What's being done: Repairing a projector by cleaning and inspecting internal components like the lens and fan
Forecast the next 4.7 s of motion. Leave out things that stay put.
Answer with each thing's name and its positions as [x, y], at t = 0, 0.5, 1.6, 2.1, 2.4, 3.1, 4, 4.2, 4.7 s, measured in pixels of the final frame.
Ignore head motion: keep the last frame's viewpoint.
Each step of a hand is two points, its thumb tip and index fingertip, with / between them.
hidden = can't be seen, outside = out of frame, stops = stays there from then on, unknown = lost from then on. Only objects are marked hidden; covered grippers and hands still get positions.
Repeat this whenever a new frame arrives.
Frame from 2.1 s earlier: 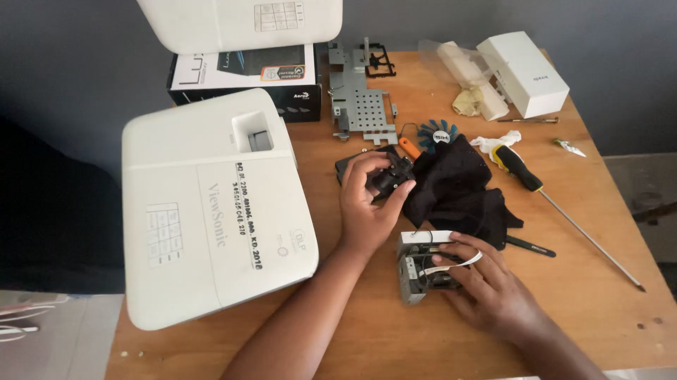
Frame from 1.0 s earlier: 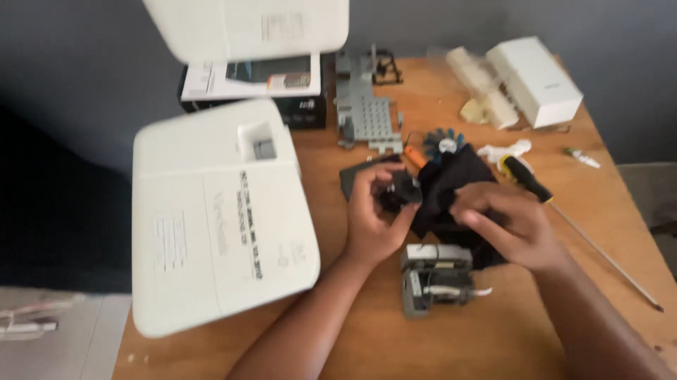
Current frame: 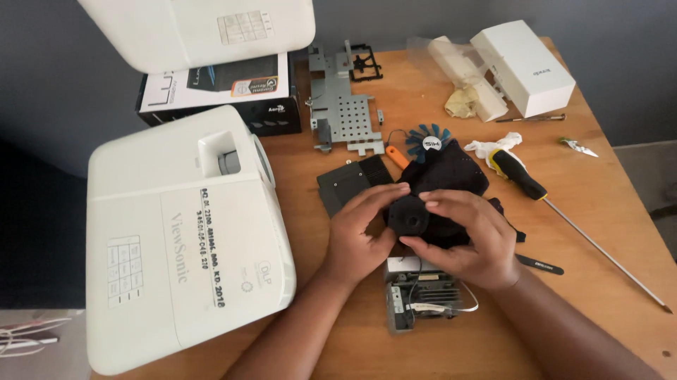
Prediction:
black projector lens assembly: [407, 215] [412, 211] [373, 185] [383, 194] [389, 193] [399, 205] [393, 197] [410, 206] [409, 205]
black cleaning cloth: [453, 177] [453, 177] [453, 177] [440, 185] [448, 200] [431, 199] [442, 198] [431, 207] [427, 200]
left hand: [392, 218]/[408, 186] [403, 217]/[407, 191] [385, 207]/[368, 178] [394, 210]/[374, 181] [397, 208]/[375, 184] [410, 218]/[389, 198] [410, 214]/[375, 204] [417, 225]/[386, 219] [410, 221]/[401, 189]
right hand: [406, 235]/[429, 199] [407, 231]/[435, 192] [620, 370]/[624, 344] [425, 217]/[414, 213] [479, 179]/[472, 172] [431, 219]/[419, 215] [457, 195]/[461, 161] [422, 218]/[430, 177] [413, 221]/[428, 167]

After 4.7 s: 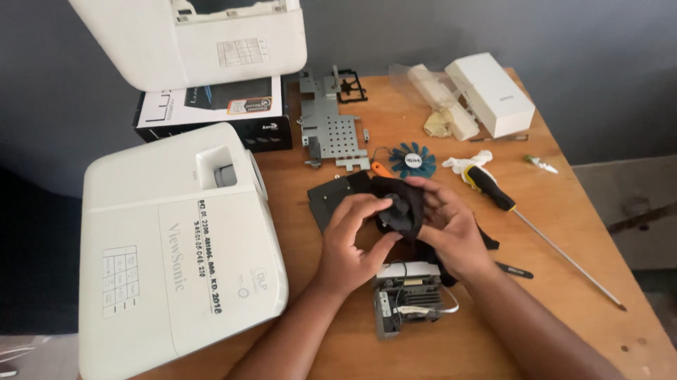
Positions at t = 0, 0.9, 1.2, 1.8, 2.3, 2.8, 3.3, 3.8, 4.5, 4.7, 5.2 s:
black projector lens assembly: [395, 213] [396, 217] [386, 219] [386, 214] [382, 211] [376, 212] [374, 212] [375, 212] [358, 207] [362, 211] [370, 223]
black cleaning cloth: [410, 208] [418, 216] [407, 211] [448, 179] [456, 205] [418, 214] [417, 216] [421, 219] [452, 198] [446, 204] [467, 213]
left hand: [396, 227]/[388, 197] [394, 236]/[383, 197] [404, 236]/[387, 192] [398, 232]/[372, 193] [397, 230]/[369, 192] [396, 227]/[371, 191] [397, 227]/[370, 192] [396, 226]/[370, 193] [386, 222]/[352, 187] [388, 221]/[363, 189] [398, 237]/[375, 199]
right hand: [398, 229]/[411, 179] [404, 229]/[407, 203] [406, 222]/[404, 203] [472, 203]/[473, 156] [453, 203]/[454, 164] [449, 206]/[445, 180] [455, 199]/[448, 185] [464, 192]/[453, 191] [501, 179]/[457, 198] [462, 188]/[452, 187] [465, 219]/[511, 235]

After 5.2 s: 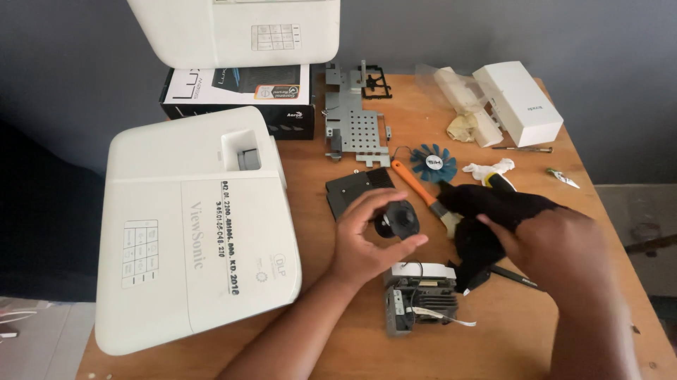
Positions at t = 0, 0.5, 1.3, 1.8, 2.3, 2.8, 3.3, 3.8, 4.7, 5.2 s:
black cleaning cloth: [490, 218] [474, 224] [450, 232] [443, 229] [450, 223] [440, 224] [442, 225] [441, 224] [443, 230] [447, 227]

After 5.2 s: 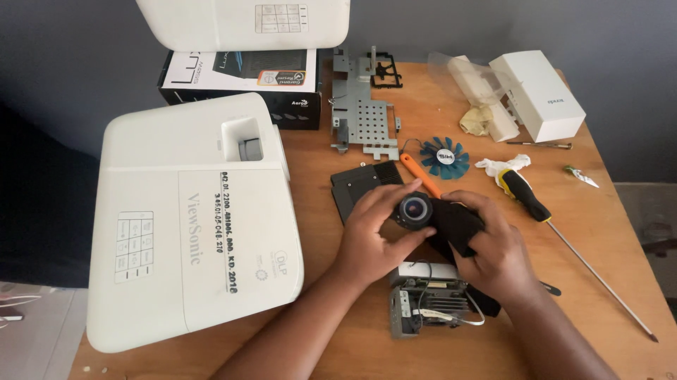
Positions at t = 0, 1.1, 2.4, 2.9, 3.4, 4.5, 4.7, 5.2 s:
black projector lens assembly: [414, 209] [411, 217] [405, 217] stops
black cleaning cloth: [456, 226] [449, 234] [445, 217] stops
left hand: [433, 230]/[419, 182] [423, 225]/[423, 194] [423, 228]/[416, 203] [420, 228]/[413, 204] [424, 225]/[416, 200] stops
right hand: [447, 232]/[454, 237] [443, 238]/[448, 243] [431, 243]/[447, 247] [430, 252]/[438, 247] [433, 249]/[453, 253] [434, 254]/[449, 248] [440, 265]/[450, 260] [446, 257]/[454, 251]

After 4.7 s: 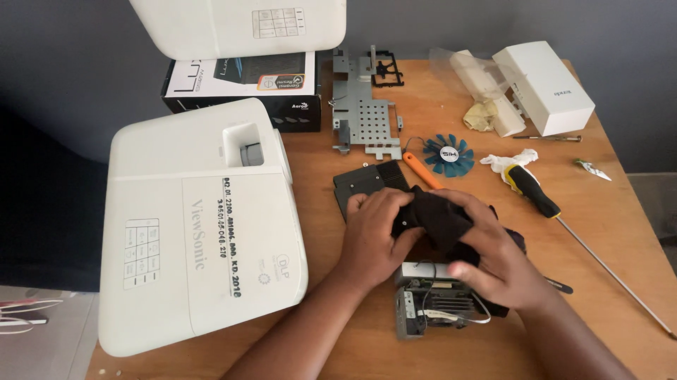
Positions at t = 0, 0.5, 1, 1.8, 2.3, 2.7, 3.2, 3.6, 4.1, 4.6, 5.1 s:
right hand: [441, 262]/[452, 257] [447, 254]/[456, 248] [443, 261]/[451, 253] [437, 240]/[457, 244] [439, 239]/[448, 240] [435, 242]/[458, 249] [433, 242]/[458, 247] [432, 251]/[458, 253] [435, 253]/[459, 257] [429, 258]/[455, 254] [440, 234]/[453, 250]

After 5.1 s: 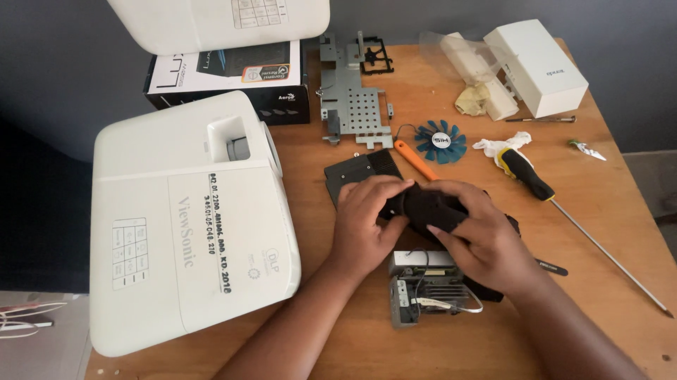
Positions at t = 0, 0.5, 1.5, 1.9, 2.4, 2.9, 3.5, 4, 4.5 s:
black projector lens assembly: [397, 205] [402, 202] [399, 199] [396, 189] [405, 194] [412, 199] [416, 201] [426, 197] [425, 197]
black cleaning cloth: [436, 213] [453, 209] [454, 206] [450, 211] [449, 215] [456, 216] [461, 213] stops
left hand: [409, 215]/[412, 183] [422, 212]/[409, 177] [421, 209]/[398, 183] [390, 196]/[390, 164] [404, 201]/[398, 172] [422, 215]/[400, 186] [429, 218]/[408, 184] [413, 207]/[405, 180] [415, 209]/[406, 182]
right hand: [432, 224]/[446, 239] [467, 201]/[467, 208] [466, 191]/[470, 205] [457, 201]/[458, 213] [447, 208]/[447, 214] [445, 199]/[445, 208] [440, 202]/[445, 194] [445, 197]/[452, 192] [446, 196]/[455, 192]

